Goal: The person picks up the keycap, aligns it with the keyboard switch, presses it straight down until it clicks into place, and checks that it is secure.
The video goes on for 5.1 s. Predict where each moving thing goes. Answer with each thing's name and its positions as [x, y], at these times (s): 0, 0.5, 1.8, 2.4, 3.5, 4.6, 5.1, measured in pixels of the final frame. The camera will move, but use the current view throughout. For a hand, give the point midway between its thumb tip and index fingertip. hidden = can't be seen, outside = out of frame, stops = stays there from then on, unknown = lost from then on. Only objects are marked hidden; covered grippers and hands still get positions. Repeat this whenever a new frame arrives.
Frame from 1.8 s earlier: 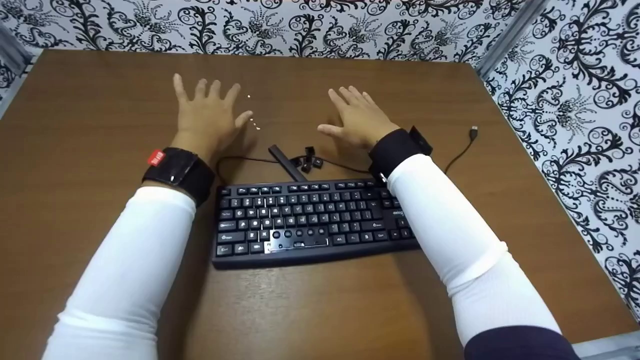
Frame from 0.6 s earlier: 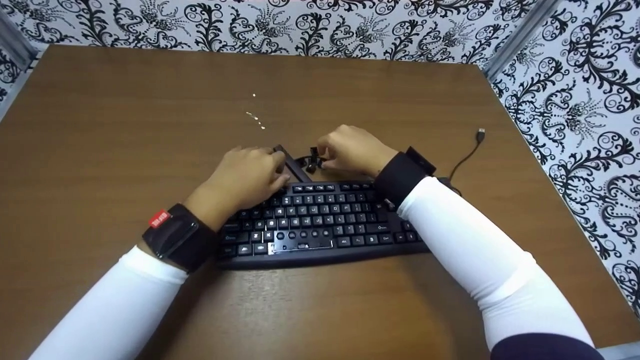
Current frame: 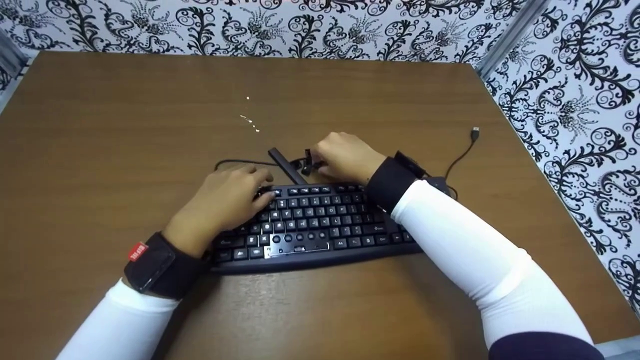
small black keycap: [316, 166] [316, 165] [314, 180] [311, 220] [309, 236] [308, 237] hidden
right hand: [322, 169] [326, 167] [315, 184] [309, 225] [311, 240] stops

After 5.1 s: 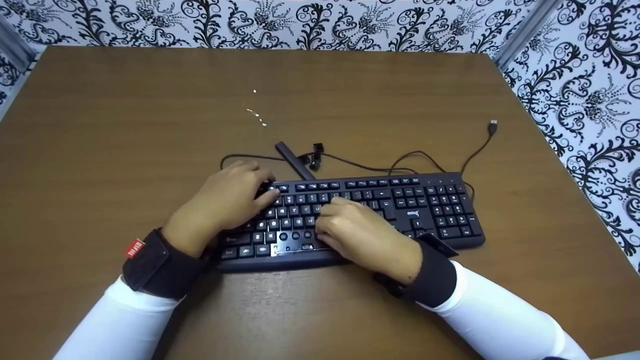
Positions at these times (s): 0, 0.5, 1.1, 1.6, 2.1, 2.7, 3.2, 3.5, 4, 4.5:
small black keycap: [318, 147] [318, 147] [318, 147] [318, 149] [317, 147] [322, 147] [329, 142] [334, 145] stops
right hand: [321, 240] [318, 235] [334, 173] [326, 146] [319, 150] [327, 148] [336, 142] [339, 147] [342, 145] [348, 151]

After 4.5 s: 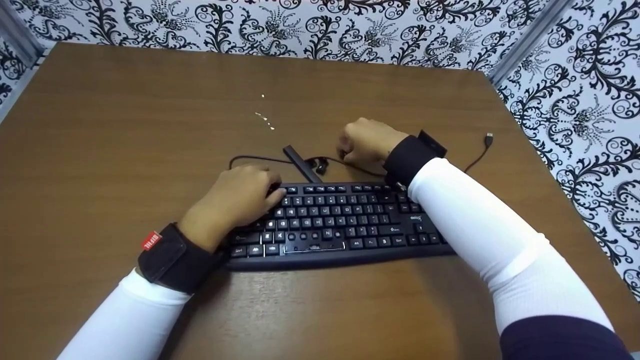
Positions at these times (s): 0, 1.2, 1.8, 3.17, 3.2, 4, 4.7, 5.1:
small black keycap: [343, 154] [342, 155] [326, 195] [299, 237] [300, 236] [299, 238] hidden hidden
right hand: [354, 157] [342, 159] [325, 204] [303, 240] [303, 240] [303, 239] [311, 237] [304, 235]

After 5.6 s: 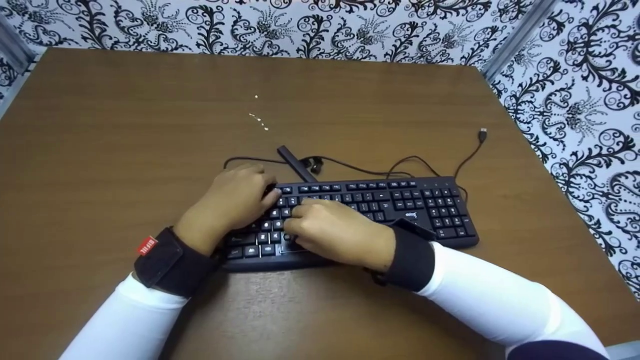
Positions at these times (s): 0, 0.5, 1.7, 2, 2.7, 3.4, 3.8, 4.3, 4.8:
small black keycap: [315, 169] hidden [314, 170] [314, 170] [313, 169] [313, 170] [315, 173] [317, 170] [318, 186]
right hand: [297, 236] [310, 198] [317, 172] [318, 175] [312, 172] [317, 168] [318, 173] [321, 172] [315, 192]

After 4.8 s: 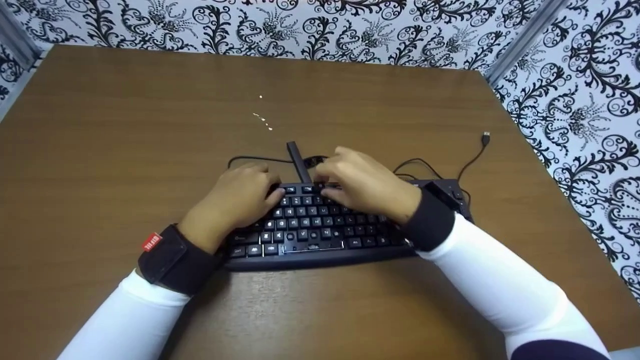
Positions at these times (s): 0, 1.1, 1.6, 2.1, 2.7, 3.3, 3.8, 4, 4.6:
small black keycap: [322, 186] [318, 233] [316, 234] [313, 234] [314, 235] [313, 234] hidden hidden hidden
right hand: [319, 192] [320, 237] [315, 238] [312, 236] [314, 239] stops

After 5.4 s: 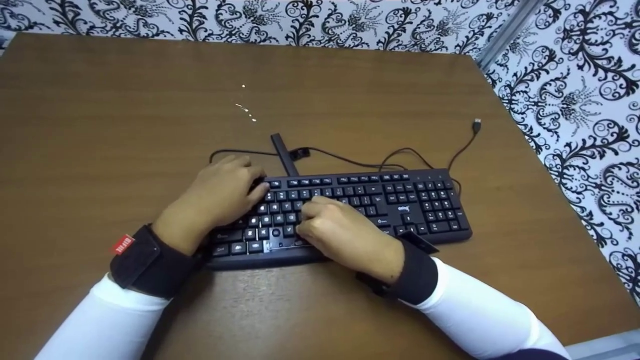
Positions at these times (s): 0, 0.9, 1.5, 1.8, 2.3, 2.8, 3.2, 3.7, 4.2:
small black keycap: [304, 152] [304, 152] [302, 151] [302, 150] [300, 151] [300, 152] [313, 148] [321, 148] [322, 151]
right hand: [300, 237] [313, 164] [305, 150] [310, 154] [305, 155] [307, 155] [321, 151] [325, 154] [327, 153]

